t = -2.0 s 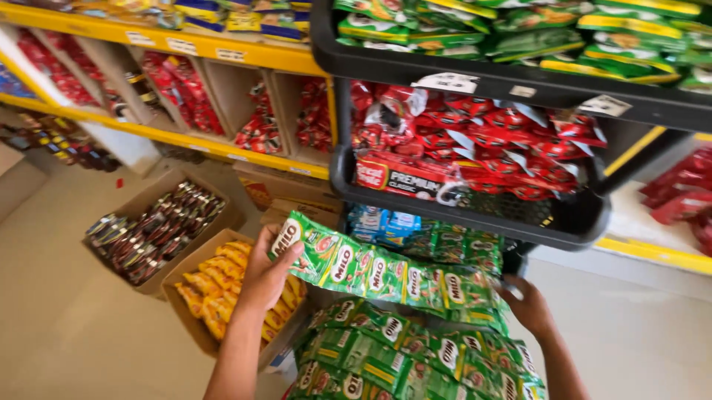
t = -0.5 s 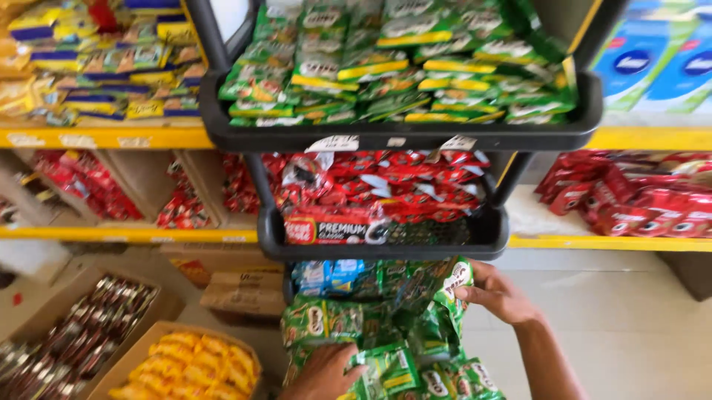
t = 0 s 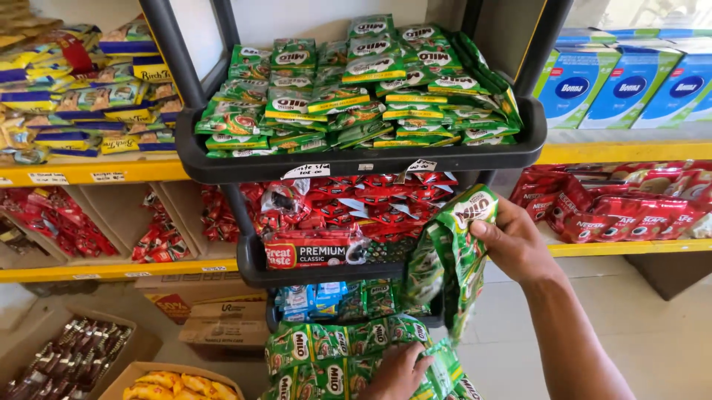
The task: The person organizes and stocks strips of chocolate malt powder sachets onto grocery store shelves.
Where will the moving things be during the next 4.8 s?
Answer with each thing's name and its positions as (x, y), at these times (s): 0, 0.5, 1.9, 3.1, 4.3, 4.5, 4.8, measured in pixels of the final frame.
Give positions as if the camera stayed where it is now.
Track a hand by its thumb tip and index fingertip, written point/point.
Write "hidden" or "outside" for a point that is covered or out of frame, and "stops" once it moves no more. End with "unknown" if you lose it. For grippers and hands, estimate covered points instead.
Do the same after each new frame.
green Milo sachet strip: (451, 258) (412, 299) (291, 56) (294, 88) stops
green Milo sachet strip: (350, 339) hidden hidden hidden (337, 340) (331, 334) (331, 333)
left hand: (430, 361)/(422, 351) (379, 309)/(374, 238) (284, 8)/(275, 4) (301, 95)/(298, 93) (316, 329)/(300, 317) (276, 306)/(278, 307) (263, 336)/(279, 344)
right hand: (477, 226)/(463, 214) (438, 263)/(420, 227) outside/(309, 1) (323, 60)/(322, 51) (348, 341)/(343, 321) (349, 331)/(349, 323) (354, 338)/(350, 326)

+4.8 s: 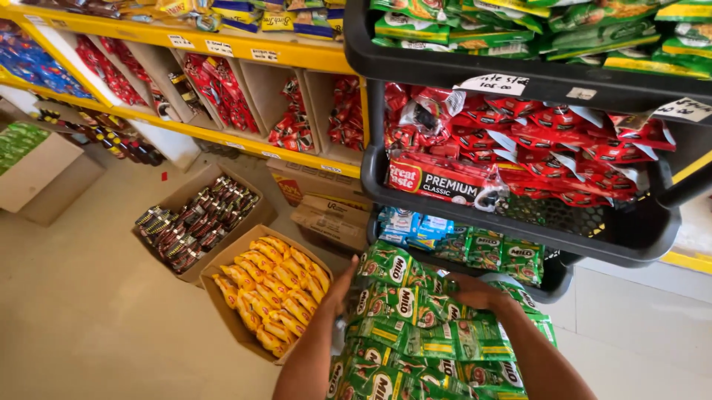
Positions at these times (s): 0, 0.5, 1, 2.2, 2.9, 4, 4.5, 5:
green Milo sachet strip: (417, 278) (419, 267) (475, 253) (485, 279) (495, 24) outside outside outside
left hand: (355, 258)/(366, 270) (377, 253)/(353, 230) (458, 276)/(458, 198) (490, 268)/(576, 57) (527, 76)/outside outside outside (434, 289)/(429, 265)
right hand: (446, 295)/(443, 280) (456, 266)/(452, 246) (476, 235)/(466, 212) (496, 281)/(480, 213) outside outside outside (517, 272)/(509, 258)

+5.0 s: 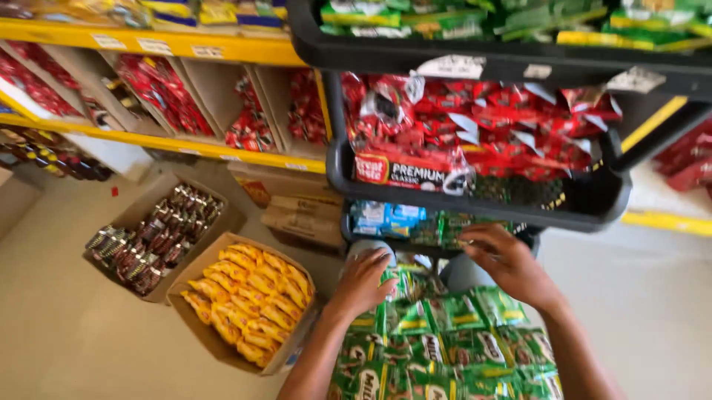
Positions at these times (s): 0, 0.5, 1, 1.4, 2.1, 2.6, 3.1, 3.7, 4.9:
green Milo sachet strip: (428, 306) (425, 305) (405, 299) (386, 291) (395, 297) (357, 245) (491, 147) (440, 268) outside
left hand: (395, 278)/(388, 255) (410, 301)/(400, 270) (381, 274)/(385, 259) (316, 298)/(320, 296) (296, 320)/(300, 318) (277, 203)/(251, 170) outside (333, 233)/(334, 219) outside
right hand: (469, 254)/(461, 241) (435, 296)/(438, 281) (415, 288)/(408, 288) (406, 293)/(399, 269) (451, 270)/(446, 263) (470, 291)/(465, 278) (473, 259)/(457, 232) (524, 243)/(520, 226) outside

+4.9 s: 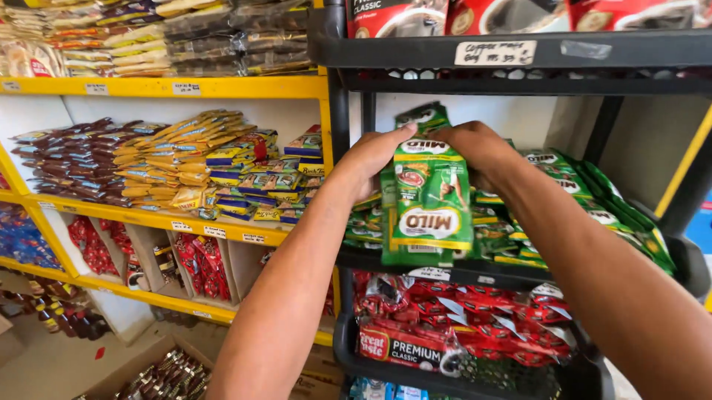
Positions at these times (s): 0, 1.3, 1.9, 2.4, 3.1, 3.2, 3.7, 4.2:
green Milo sachet strip: (427, 194) hidden hidden hidden (408, 189) stops
left hand: (412, 124)/(417, 149) outside outside outside outside outside outside outside/(434, 397)

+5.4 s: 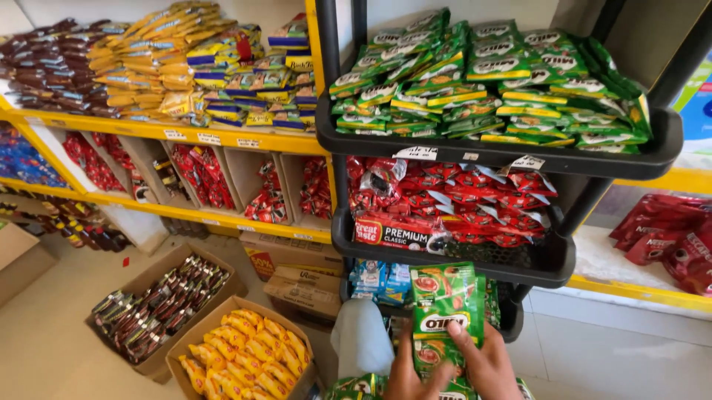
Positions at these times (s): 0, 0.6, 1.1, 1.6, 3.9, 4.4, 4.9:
green Milo sachet strip: (447, 328) (526, 241) (534, 91) (495, 50) (463, 50) (463, 50) hidden
left hand: (438, 353)/(423, 316) (483, 349)/(483, 313) (510, 133)/(525, 131) (475, 91)/(485, 93) unknown
right hand: (454, 326)/(449, 319) (556, 194)/(537, 192) outside/(562, 26) outside/(487, 6) unknown

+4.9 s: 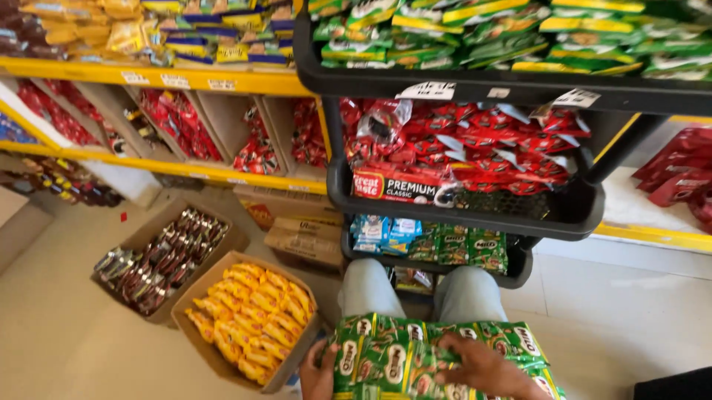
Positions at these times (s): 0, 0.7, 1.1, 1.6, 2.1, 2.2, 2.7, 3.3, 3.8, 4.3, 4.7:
green Milo sachet strip: (406, 361) (427, 352) (422, 359) (414, 340) (409, 333) (410, 335) (365, 251) (461, 174) (522, 141) (606, 127) (654, 30)
left hand: (335, 348)/(327, 344) (342, 344)/(337, 330) (330, 358)/(331, 340) (320, 364)/(322, 347) (347, 346)/(342, 309) (370, 376)/(370, 292) (388, 302)/(392, 273) (450, 307)/(406, 245) (463, 306)/(456, 273) (576, 201)/(547, 181) outside
right hand: (440, 377)/(440, 348) (474, 324)/(498, 338) (505, 331)/(480, 322) (468, 313)/(476, 325) (457, 312)/(448, 306) (442, 304)/(434, 294) (352, 155)/(362, 153) outside outside outside outside

